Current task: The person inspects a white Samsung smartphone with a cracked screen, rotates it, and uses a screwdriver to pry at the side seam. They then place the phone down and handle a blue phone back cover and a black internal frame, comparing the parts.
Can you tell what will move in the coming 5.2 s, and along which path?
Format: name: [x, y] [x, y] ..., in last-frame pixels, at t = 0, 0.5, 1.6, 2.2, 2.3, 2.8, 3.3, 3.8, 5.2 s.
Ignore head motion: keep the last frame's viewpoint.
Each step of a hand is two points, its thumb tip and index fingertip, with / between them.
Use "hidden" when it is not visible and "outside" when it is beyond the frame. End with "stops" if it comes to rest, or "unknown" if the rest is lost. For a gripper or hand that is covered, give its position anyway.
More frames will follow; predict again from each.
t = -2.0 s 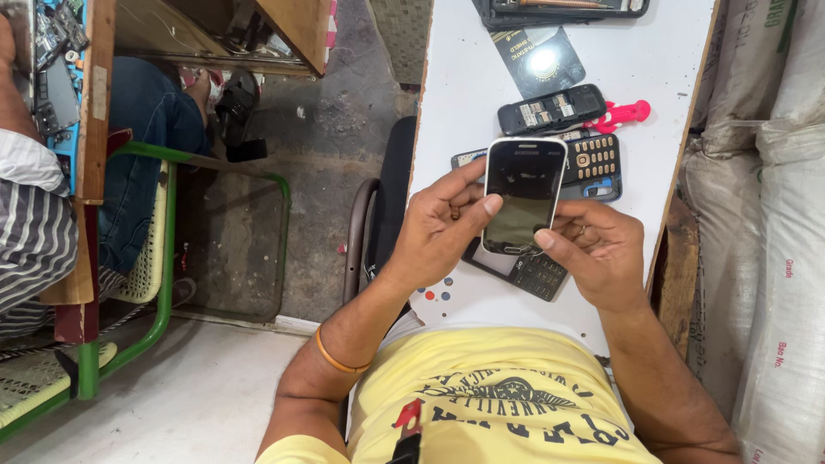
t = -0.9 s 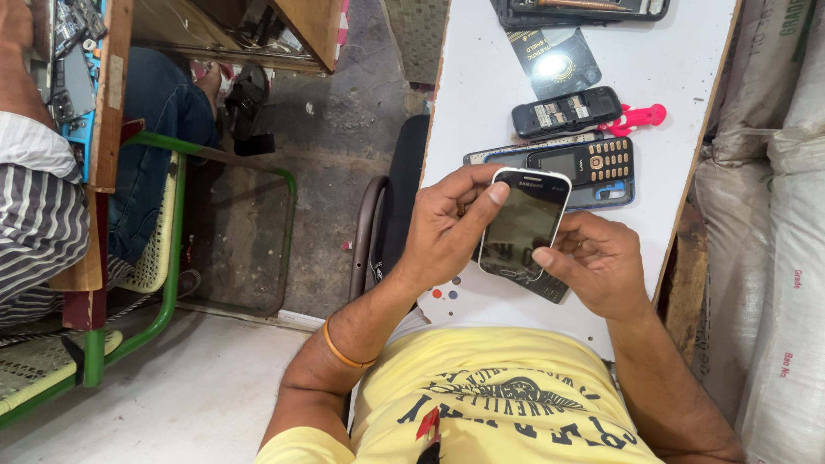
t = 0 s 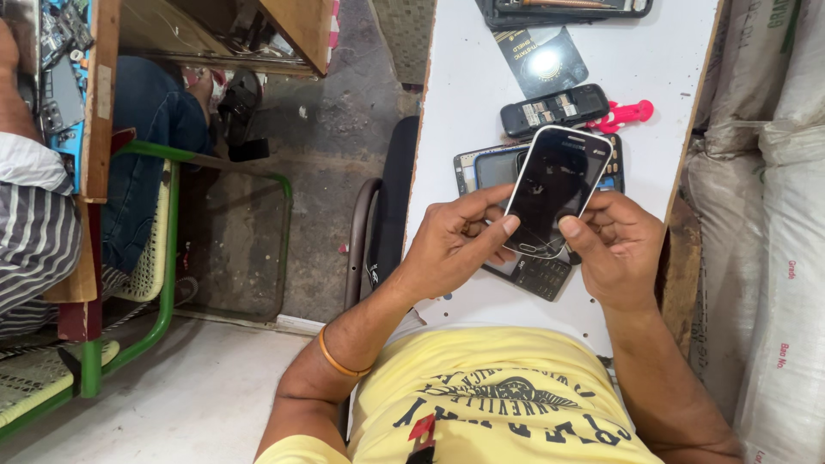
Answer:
white Samsung smartphone with cracked screen: [556, 191] [565, 184] [545, 193] [540, 194] [539, 195] [537, 196] [539, 188] [538, 189] [528, 190]
left hand: [511, 223]/[522, 185] [514, 236]/[524, 191] [502, 238]/[513, 198] [498, 240]/[508, 202] [498, 241]/[509, 203] [495, 242]/[503, 201] [498, 240]/[508, 195] [501, 241]/[511, 197] [508, 224]/[509, 208]
right hand: [570, 222]/[569, 209] [581, 214]/[579, 198] [567, 226]/[563, 197] [563, 230]/[556, 200] [562, 230]/[556, 199] [561, 231]/[555, 200] [571, 226]/[558, 197] [576, 224]/[559, 193] [551, 236]/[548, 189]

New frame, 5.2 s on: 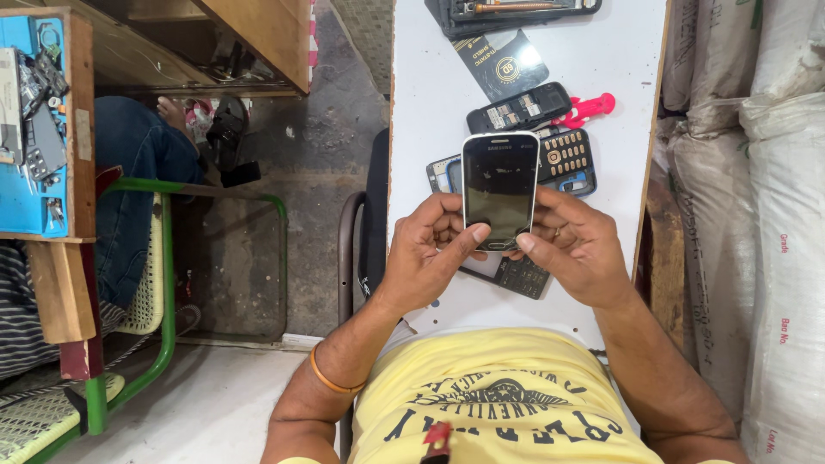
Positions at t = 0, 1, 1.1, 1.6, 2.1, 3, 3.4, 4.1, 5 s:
white Samsung smartphone with cracked screen: [499, 192] [487, 208] [488, 208] [486, 212] [486, 220] [514, 237] [529, 225] [521, 230] [512, 228]
left hand: [481, 228]/[481, 212] [454, 190]/[456, 158] [453, 188]/[459, 159] [443, 187]/[452, 177] [483, 216]/[475, 194] [510, 268]/[500, 243] [487, 250]/[487, 216] [499, 241]/[488, 235] [498, 235]/[499, 219]
right hand: [526, 236]/[520, 189] [516, 253]/[513, 199] [515, 252]/[514, 199] [514, 253]/[508, 207] [512, 244]/[506, 208] [524, 239]/[527, 207] [546, 230]/[569, 192] [544, 220]/[546, 193] [526, 234]/[532, 195]

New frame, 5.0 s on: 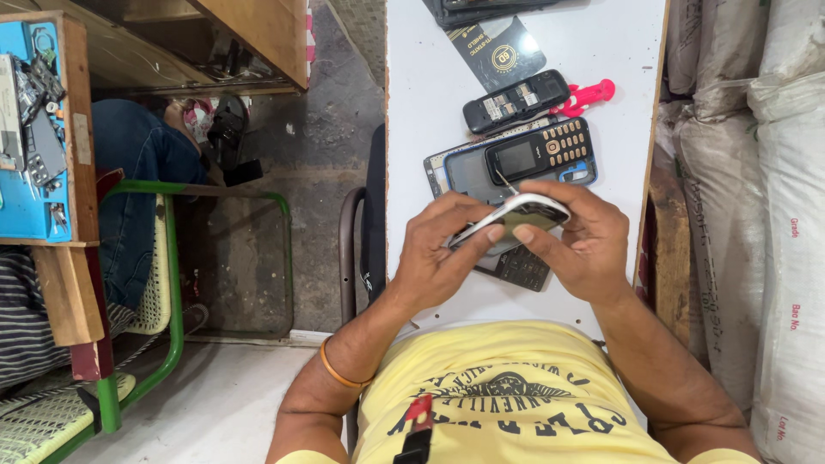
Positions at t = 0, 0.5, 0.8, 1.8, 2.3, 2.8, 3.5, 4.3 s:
white Samsung smartphone with cracked screen: [509, 224] [507, 219] [488, 201] [505, 210] [515, 217] [521, 216] [507, 238] [497, 219]
left hand: [496, 232]/[497, 216] [486, 227]/[485, 195] [467, 210]/[466, 188] [469, 218]/[458, 187] [480, 224]/[476, 218] [493, 237]/[481, 224] [461, 243]/[464, 244] [465, 252]/[471, 256]
right hand: [524, 230]/[529, 190] [534, 217]/[532, 194] [522, 220]/[516, 195] [555, 206]/[549, 188] [549, 202]/[548, 178] [551, 215]/[559, 190] [555, 235]/[549, 178] [520, 258]/[517, 218]

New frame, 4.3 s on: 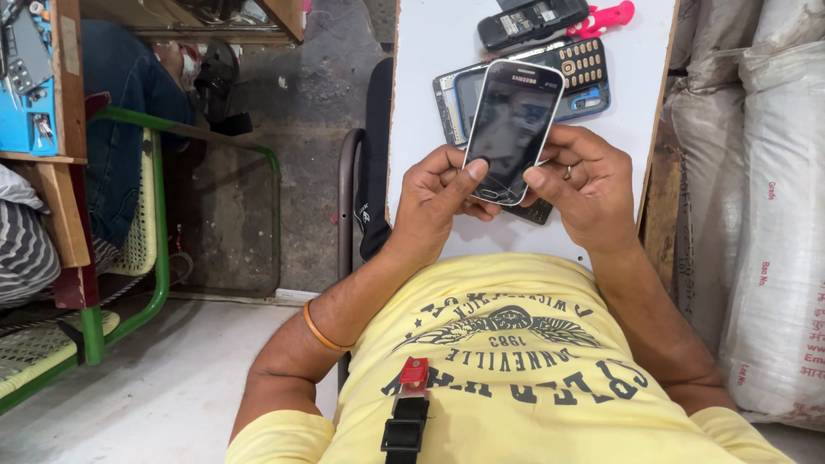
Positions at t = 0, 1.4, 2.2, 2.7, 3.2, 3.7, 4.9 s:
white Samsung smartphone with cracked screen: [511, 133] [523, 129] [519, 131] [523, 128] [527, 123] [528, 120] [513, 156]
left hand: [476, 168]/[481, 176] [477, 165]/[497, 146] [477, 163]/[499, 146] [479, 164]/[501, 146] [487, 173]/[505, 142] [505, 191]/[498, 136] [462, 145]/[453, 99]
right hand: [533, 172]/[531, 134] [546, 159]/[547, 123] [547, 162]/[549, 120] [550, 159]/[550, 121] [556, 153]/[553, 116] [553, 154]/[557, 114] [537, 172]/[532, 141]

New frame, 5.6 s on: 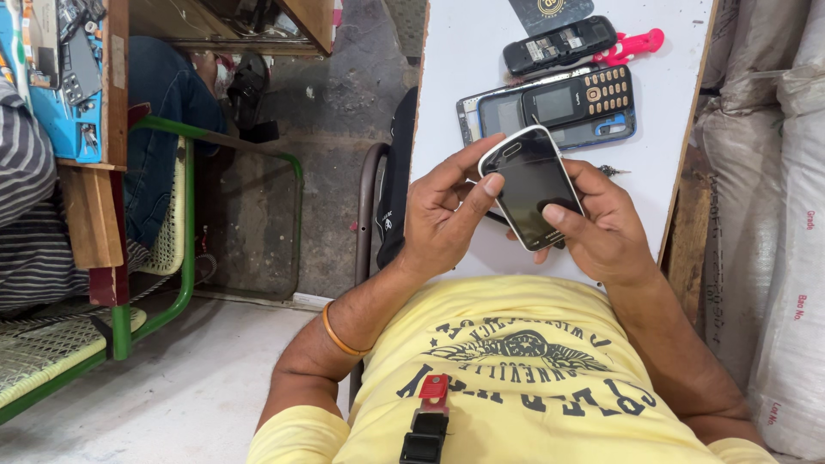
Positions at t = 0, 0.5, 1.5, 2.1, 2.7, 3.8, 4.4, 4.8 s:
white Samsung smartphone with cracked screen: [532, 188] [548, 187] [530, 187] [533, 193] [541, 196] [490, 171] [549, 183] [553, 174]
left hand: [492, 185]/[496, 143] [526, 220]/[507, 136] [510, 191]/[512, 173] [519, 206]/[517, 176] [529, 212]/[526, 184] [491, 160]/[438, 89] [534, 199]/[522, 135] [523, 186]/[527, 171]
right hand: [554, 209]/[537, 167] [577, 193]/[541, 160] [548, 201]/[556, 167] [579, 192]/[576, 167] [559, 203]/[574, 178] [548, 206]/[537, 179] [579, 186]/[568, 188] [587, 178]/[575, 176]

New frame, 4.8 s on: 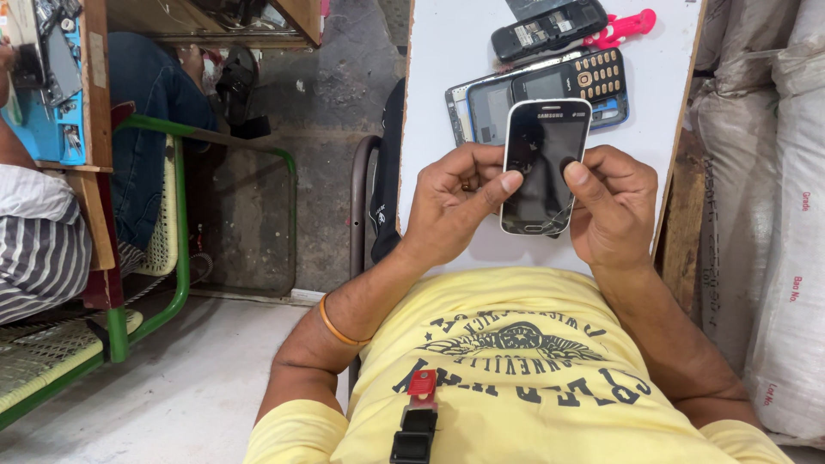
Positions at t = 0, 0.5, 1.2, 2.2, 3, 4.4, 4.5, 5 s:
white Samsung smartphone with cracked screen: [543, 166] [544, 162] [551, 160] [539, 169] [532, 162] [529, 154] [528, 152] [530, 184]
left hand: [512, 178]/[517, 163] [511, 175]/[518, 147] [514, 182]/[519, 176] [503, 174]/[499, 190] [495, 167]/[500, 180] [489, 160]/[502, 170] [489, 162]/[500, 169] [511, 186]/[501, 151]
right hand: [577, 169]/[566, 167] [577, 165]/[566, 161] [582, 162]/[571, 158] [570, 177]/[563, 168] [583, 170]/[556, 166] [569, 177]/[550, 154] [556, 188]/[547, 153] [548, 186]/[556, 158]

